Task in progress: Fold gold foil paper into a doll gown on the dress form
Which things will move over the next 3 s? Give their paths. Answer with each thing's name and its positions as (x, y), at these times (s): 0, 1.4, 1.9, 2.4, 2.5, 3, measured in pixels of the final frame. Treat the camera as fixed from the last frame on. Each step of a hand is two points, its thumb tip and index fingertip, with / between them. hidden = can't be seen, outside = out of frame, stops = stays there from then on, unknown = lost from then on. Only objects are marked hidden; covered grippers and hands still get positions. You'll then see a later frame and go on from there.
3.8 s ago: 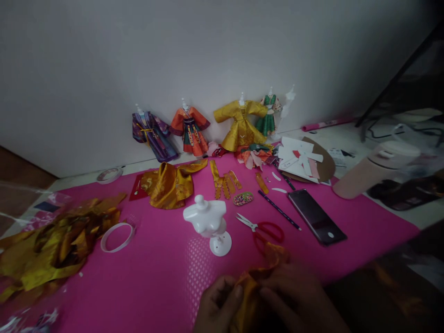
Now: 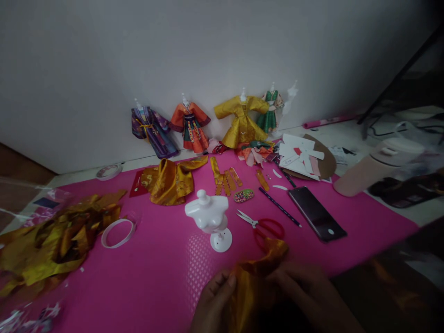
gold doll gown piece: (254, 287) (255, 291) (256, 290) (256, 292) (255, 293) (255, 301)
right hand: (274, 273)/(273, 296) (265, 285)/(267, 301) (263, 287)/(258, 298) (272, 271)/(262, 265) (274, 267)/(264, 257) (268, 269)/(273, 277)

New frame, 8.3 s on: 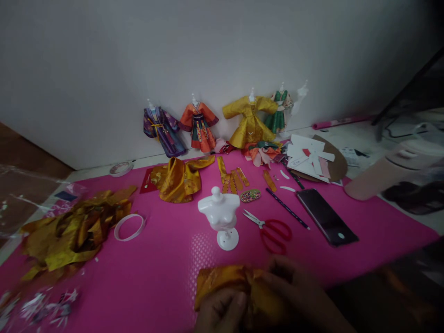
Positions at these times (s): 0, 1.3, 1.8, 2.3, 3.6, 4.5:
gold doll gown piece: (244, 289) hidden (251, 285) (252, 285) (255, 275) (258, 265)

